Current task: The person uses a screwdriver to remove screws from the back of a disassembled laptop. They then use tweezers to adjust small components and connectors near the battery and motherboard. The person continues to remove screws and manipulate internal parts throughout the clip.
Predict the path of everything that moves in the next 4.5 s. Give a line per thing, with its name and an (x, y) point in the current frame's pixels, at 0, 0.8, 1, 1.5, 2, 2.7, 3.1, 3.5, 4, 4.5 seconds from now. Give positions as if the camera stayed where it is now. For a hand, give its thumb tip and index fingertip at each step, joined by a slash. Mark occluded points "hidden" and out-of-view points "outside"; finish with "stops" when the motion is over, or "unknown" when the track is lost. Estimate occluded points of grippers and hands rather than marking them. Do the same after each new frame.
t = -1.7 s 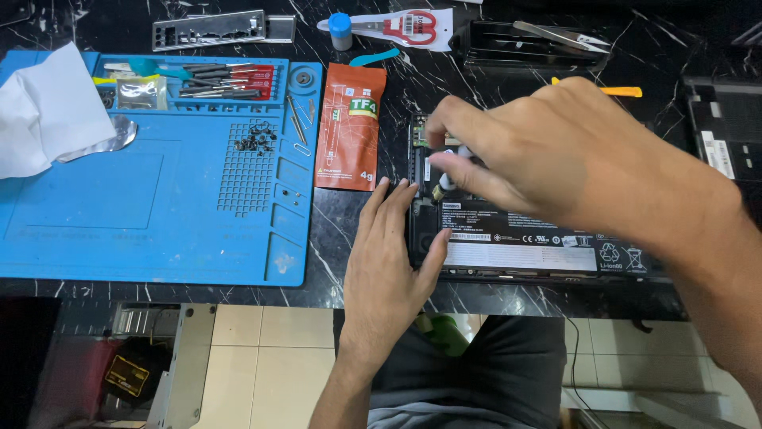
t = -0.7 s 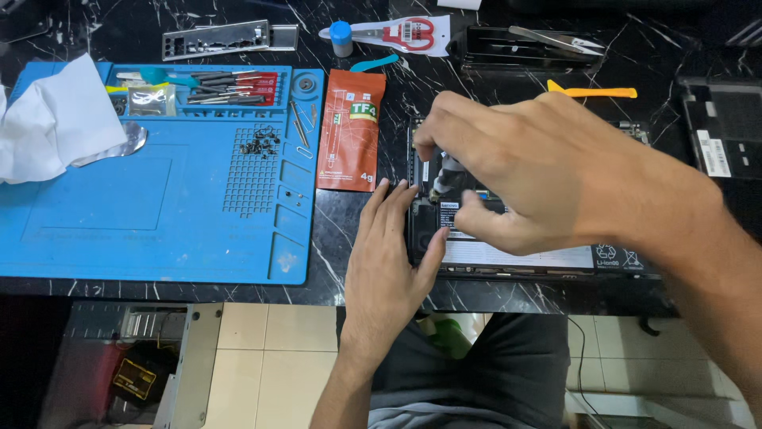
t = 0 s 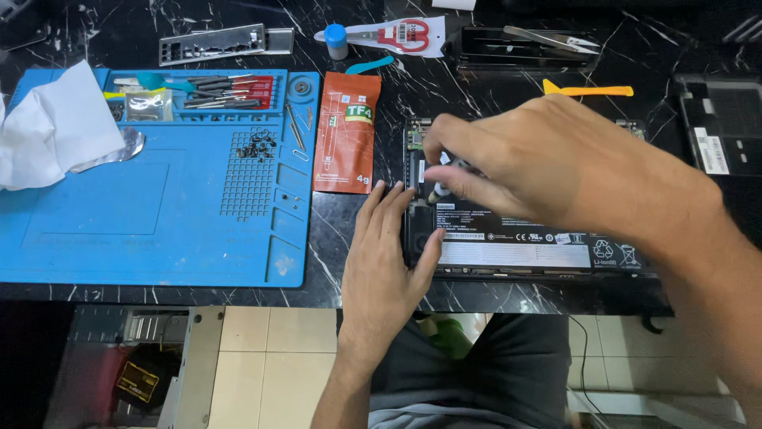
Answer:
gray and black precision screwdriver: (450, 176) (459, 167) (459, 170) (459, 170) (458, 168) (481, 164) (567, 190) (586, 234) (596, 235) (600, 236)
left hand: (440, 233)/(409, 192) (440, 232)/(406, 189) (441, 232)/(407, 188) (441, 232)/(407, 188) (441, 232)/(409, 188) (440, 231)/(408, 187) (453, 222)/(442, 202) (483, 214)/(473, 205) (500, 218)/(501, 217) (510, 222)/(509, 218)
right hand: (442, 179)/(443, 149) (437, 199)/(447, 140) (486, 202)/(445, 149) (452, 174)/(448, 145) (432, 197)/(444, 145) (465, 187)/(471, 150) (570, 194)/(600, 185) (606, 241)/(620, 237) (628, 237)/(639, 238) (643, 237)/(643, 234)

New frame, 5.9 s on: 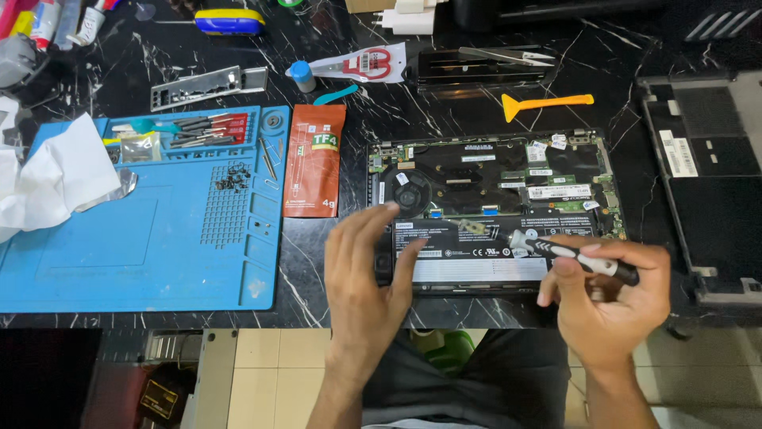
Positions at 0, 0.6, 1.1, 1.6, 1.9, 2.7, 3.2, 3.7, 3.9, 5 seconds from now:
gray and black precision screwdriver: (554, 249) (520, 205) (439, 149) (452, 129) (541, 126) (731, 197) outside (751, 305) (720, 313) (508, 295)
left hand: (419, 240)/(395, 212) (409, 246)/(364, 195) (403, 242)/(352, 193) (410, 241)/(371, 194) (414, 245)/(374, 196) (542, 241)/(532, 205) (557, 240)/(532, 193) (609, 292)/(594, 254) (595, 296)/(579, 266) (434, 292)/(409, 277)
right hand: (564, 257)/(594, 252) (528, 193)/(558, 188) (433, 133)/(457, 125) (451, 105)/(471, 100) (552, 93)/(574, 83) (757, 163)/outside outside (753, 279)/outside (735, 297)/outside (515, 292)/(535, 307)

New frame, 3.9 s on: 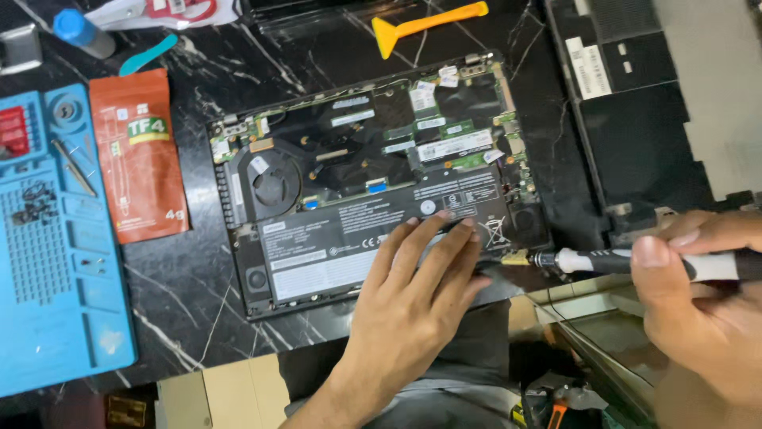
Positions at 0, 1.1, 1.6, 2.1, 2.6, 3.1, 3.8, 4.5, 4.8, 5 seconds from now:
gray and black precision screwdriver: (631, 261) (403, 290) (391, 317) (375, 315) (298, 354) (290, 319) (273, 320) (260, 339) (255, 342) (271, 330)
left hand: (496, 279)/(476, 244) (310, 311)/(272, 303) (301, 312)/(267, 307) (296, 315)/(260, 312) (290, 317)/(265, 307) (297, 317)/(261, 310) (310, 323)/(266, 281) (306, 320)/(263, 283) (308, 320)/(262, 280) (308, 322)/(266, 285)
right hand: (646, 243)/(687, 243) (408, 289)/(435, 298) (390, 332)/(432, 339) (378, 328)/(420, 333) (314, 374)/(311, 376) (257, 331)/(272, 284) (308, 332)/(251, 299) (283, 377)/(247, 326) (286, 384)/(221, 313) (296, 341)/(245, 306)

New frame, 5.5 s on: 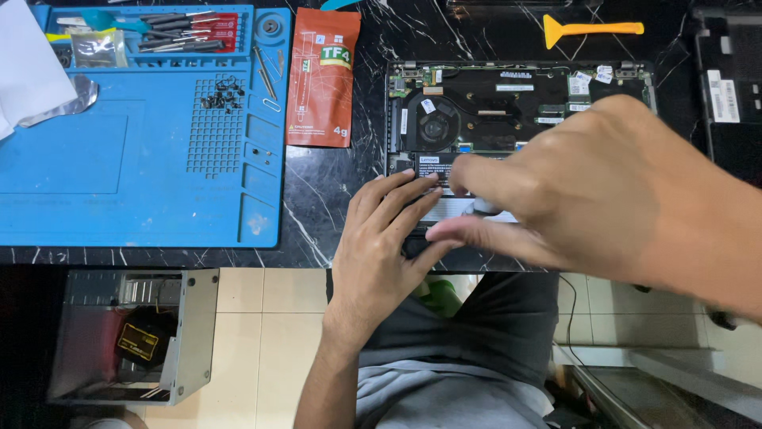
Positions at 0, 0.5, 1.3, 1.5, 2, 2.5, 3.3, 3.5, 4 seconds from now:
gray and black precision screwdriver: (485, 206) (471, 214) (476, 223) (478, 223) (484, 222) (480, 229) (567, 227) (553, 225) (552, 231)
right hand: (448, 236)/(502, 184) (487, 234)/(445, 192) (488, 245)/(450, 200) (464, 209)/(507, 199) (473, 256)/(461, 196) (468, 249)/(471, 210) (570, 252)/(583, 213) (555, 248)/(566, 211) (553, 253)/(561, 225)

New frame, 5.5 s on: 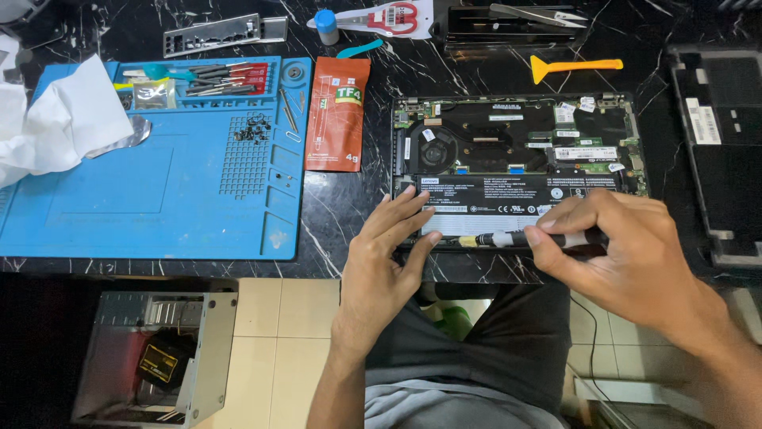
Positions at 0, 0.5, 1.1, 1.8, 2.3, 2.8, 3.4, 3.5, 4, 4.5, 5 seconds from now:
gray and black precision screwdriver: (536, 240) (506, 244) (491, 200) (490, 209) (493, 214) (499, 216) (498, 216) (495, 218) (502, 211) (524, 212) (525, 228)
right hand: (528, 235)/(559, 231) (506, 258)/(528, 243) (473, 209)/(450, 190) (496, 227)/(472, 202) (493, 222)/(472, 203) (500, 241)/(488, 195) (507, 235)/(494, 199) (496, 221)/(489, 196) (495, 237)/(494, 185) (523, 226)/(529, 204) (521, 244)/(533, 222)

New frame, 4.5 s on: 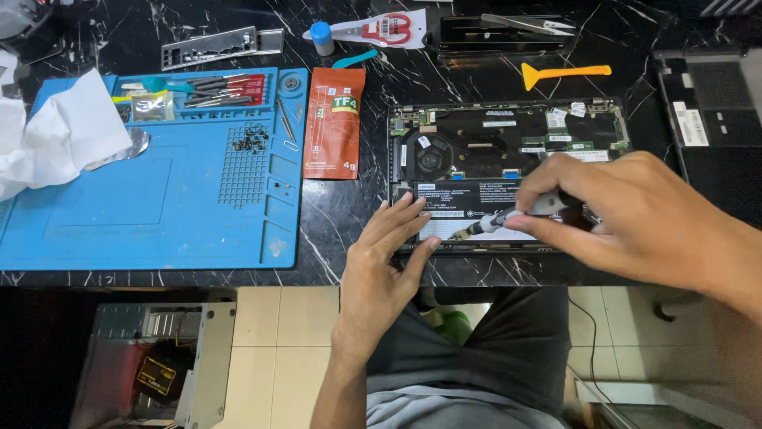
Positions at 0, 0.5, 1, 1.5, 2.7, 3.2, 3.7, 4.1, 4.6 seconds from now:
gray and black precision screwdriver: (522, 214) (523, 230) (530, 239) (544, 245) (575, 223) (609, 225) (712, 226) (745, 224) (752, 212)
left hand: (436, 240)/(432, 217) (437, 238)/(433, 217) (438, 238)/(434, 217) (430, 237)/(436, 219) (502, 216)/(495, 210) (530, 204)/(528, 201) (630, 206)/(618, 189) (657, 198)/(655, 182) (650, 195)/(656, 174)
right hand: (521, 229)/(526, 207) (519, 246)/(530, 225) (528, 253)/(547, 237) (556, 252)/(583, 244) (597, 223)/(631, 226) (623, 224)/(655, 226) (730, 221)/outside (758, 222)/outside outside

